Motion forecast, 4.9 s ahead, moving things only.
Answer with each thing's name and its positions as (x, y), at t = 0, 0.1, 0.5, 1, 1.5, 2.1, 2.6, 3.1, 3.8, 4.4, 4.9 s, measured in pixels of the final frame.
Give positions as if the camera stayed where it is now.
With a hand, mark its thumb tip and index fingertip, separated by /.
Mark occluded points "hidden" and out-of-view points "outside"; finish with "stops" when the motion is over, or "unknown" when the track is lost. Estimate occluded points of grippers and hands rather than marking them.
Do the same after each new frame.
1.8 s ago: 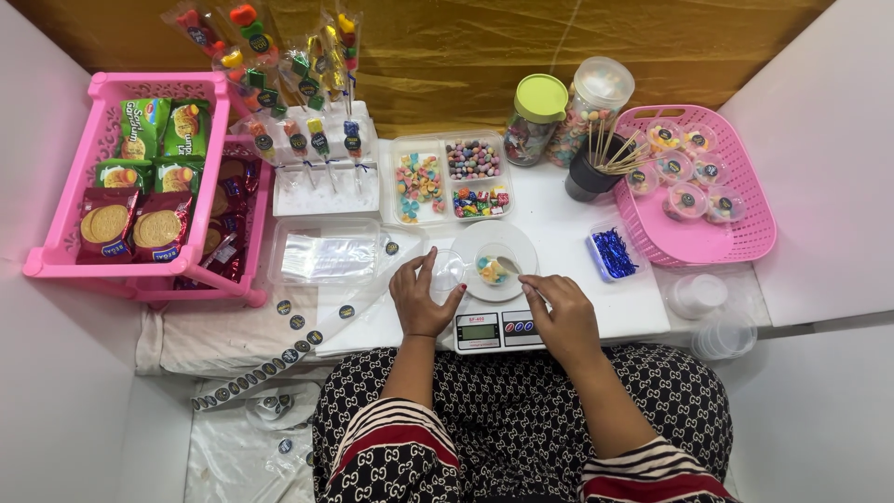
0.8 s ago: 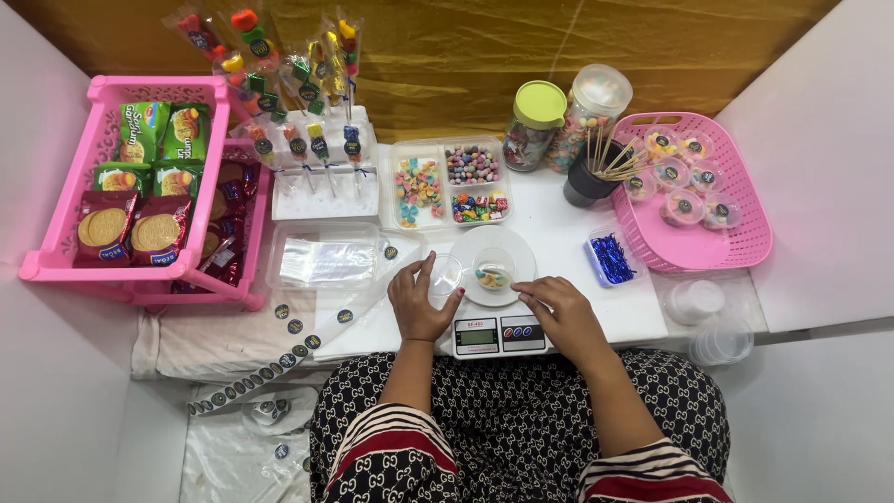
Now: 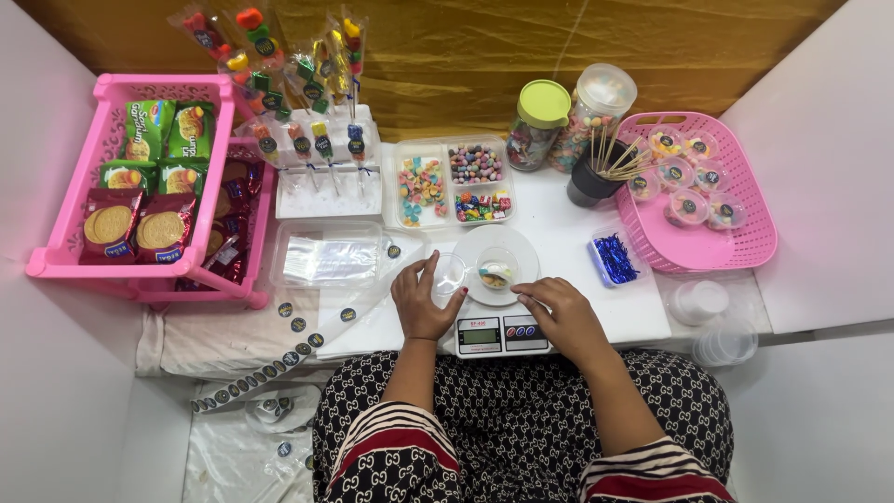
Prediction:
metal spoon: (514, 286) (517, 281) (517, 280) (524, 270) (515, 279) (522, 260) (454, 204) (442, 198) (504, 220) (519, 274) (523, 272)
right hand: (520, 297)/(513, 291) (525, 293)/(517, 286) (523, 286)/(516, 280) (527, 274)/(517, 270) (514, 280)/(506, 276) (524, 265)/(517, 259) (449, 203)/(446, 199) (443, 193)/(438, 193) (518, 214)/(511, 212) (519, 280)/(511, 272) (526, 277)/(517, 273)

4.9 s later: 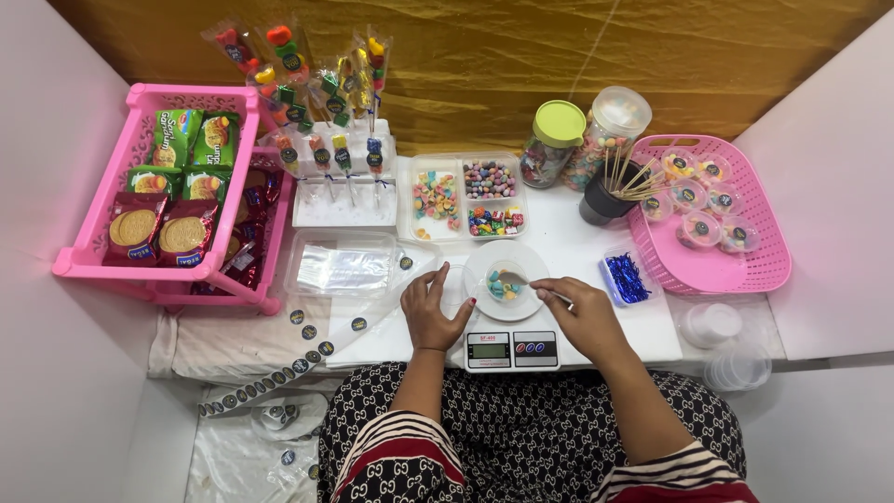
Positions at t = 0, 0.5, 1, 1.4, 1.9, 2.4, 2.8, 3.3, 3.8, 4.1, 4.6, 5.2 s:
metal spoon: (536, 288) (528, 256) (455, 219) (454, 210) (473, 214) (535, 258) (536, 294) (540, 304) (541, 302) (538, 306) stops
left hand: (472, 301)/(446, 264) (473, 301)/(447, 264) (473, 300)/(447, 263) (473, 299)/(447, 263) (471, 297)/(446, 262) (469, 299)/(443, 263) (471, 303)/(444, 265) (484, 316)/(455, 280) (480, 325)/(450, 286) stops
right hand: (539, 293)/(531, 288) (528, 258)/(525, 252) (455, 213)/(453, 212) (456, 205)/(452, 205) (472, 205)/(465, 204) (549, 254)/(541, 252) (540, 302)/(532, 293) (541, 312)/(533, 302) (544, 309)/(534, 298) (541, 313)/(531, 304) stops

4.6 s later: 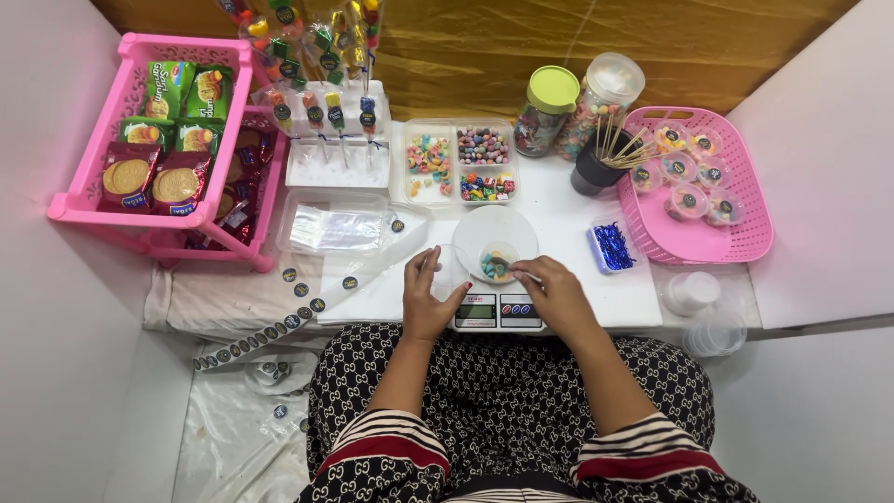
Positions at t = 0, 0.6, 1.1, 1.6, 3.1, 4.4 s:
left hand: (468, 285)/(438, 248) (467, 285)/(436, 247) (468, 286)/(450, 266) (465, 285)/(433, 248) stops

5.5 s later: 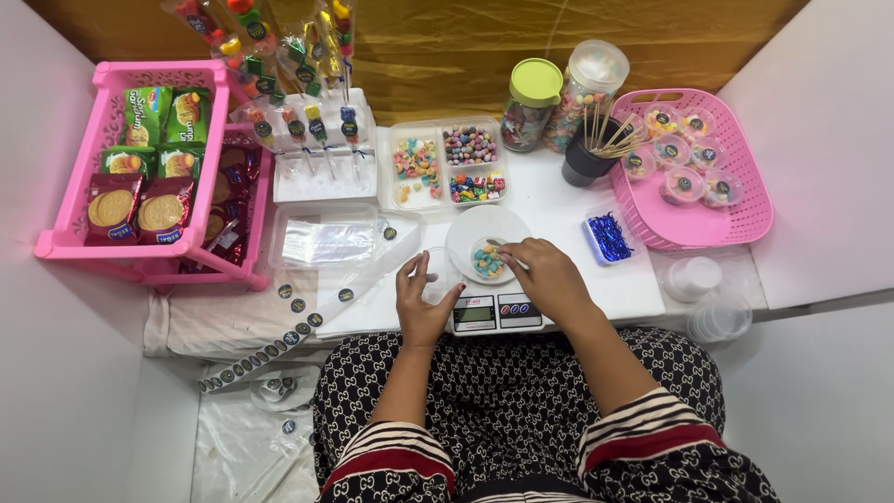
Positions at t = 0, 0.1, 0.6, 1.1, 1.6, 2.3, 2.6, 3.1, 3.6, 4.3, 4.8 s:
metal spoon: (507, 250) (501, 257) (501, 267) (513, 256) (485, 207) (433, 191) (440, 200) (433, 172) (445, 164) (451, 177) (495, 184)
small clear plastic cup with hinged lid: (490, 260) (488, 261) (489, 257) (490, 257) (490, 255) (490, 252) (492, 249) (489, 244) (482, 231) stops
left hand: (461, 286)/(424, 253) (462, 287)/(425, 252) (462, 284)/(424, 251) (463, 284)/(426, 250) (466, 283)/(428, 246) (467, 278)/(433, 241) (470, 275)/(436, 241) (469, 271)/(433, 235) (462, 260)/(423, 228) stops
right hand: (504, 259)/(500, 252) (498, 265)/(495, 257) (498, 270)/(492, 266) (511, 261)/(504, 255) (482, 209)/(476, 204) (438, 200)/(425, 188) (441, 205)/(431, 202) (435, 173)/(430, 166) (440, 161)/(444, 160) (452, 168)/(451, 172) (500, 173)/(499, 180)

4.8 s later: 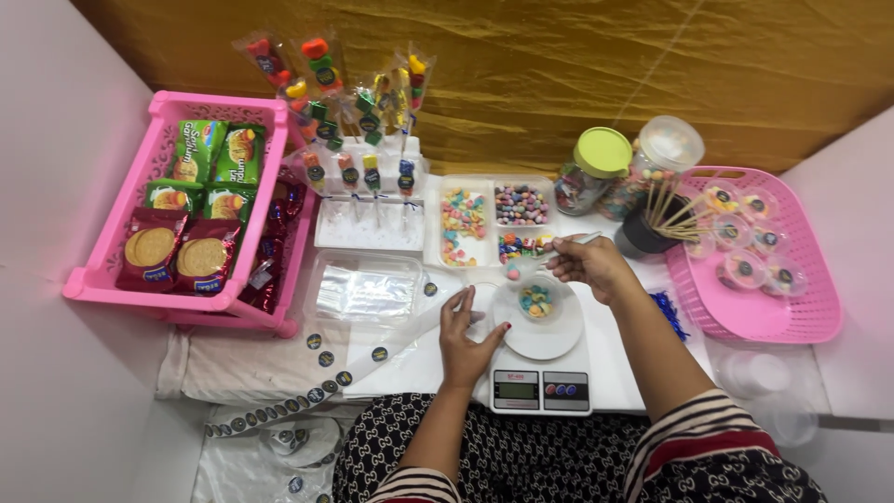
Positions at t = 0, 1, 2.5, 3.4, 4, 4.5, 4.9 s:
metal spoon: (546, 253) (565, 320) (482, 237) (533, 249) (573, 326) (568, 338) (558, 357)
small clear plastic cup with hinged lid: (536, 300) (533, 311) (531, 314) (537, 314) (536, 325) stops
left hand: (507, 325)/(469, 288) (501, 333)/(466, 296) (509, 336)/(473, 296) (507, 336)/(472, 299) (503, 350)/(466, 311) stops
right hand: (553, 243)/(550, 249) (562, 321)/(554, 312) (480, 236)/(477, 233) (543, 240)/(535, 243) (569, 330)/(564, 319) (566, 342)/(557, 331) (554, 360)/(544, 349)

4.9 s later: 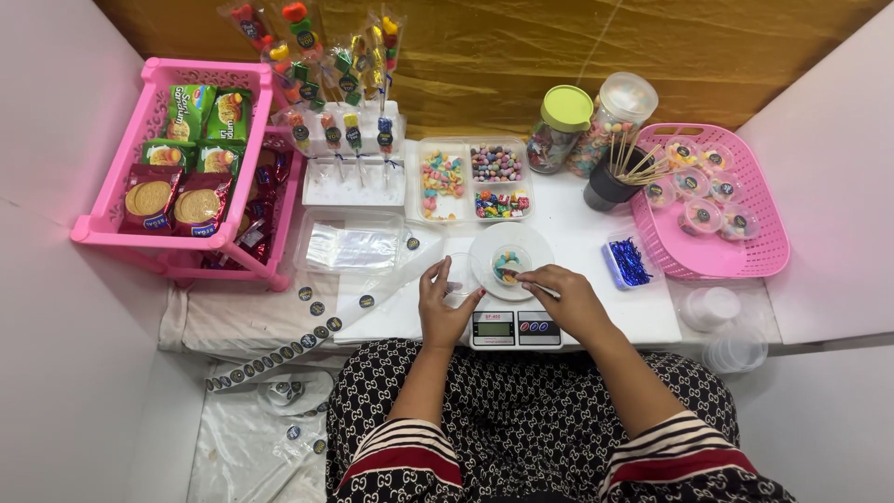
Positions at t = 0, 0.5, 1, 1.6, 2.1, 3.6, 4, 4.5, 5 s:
metal spoon: (528, 282) (535, 269) (530, 280) (540, 267) (530, 243) (504, 200) (552, 249) (535, 273) (538, 267)
right hand: (525, 285)/(515, 277) (533, 271)/(526, 264) (531, 284)/(522, 276) (535, 270)/(528, 261) (524, 246)/(521, 242) (508, 191)/(500, 198) (555, 240)/(548, 242) (532, 277)/(526, 269) (534, 269)/(528, 260)

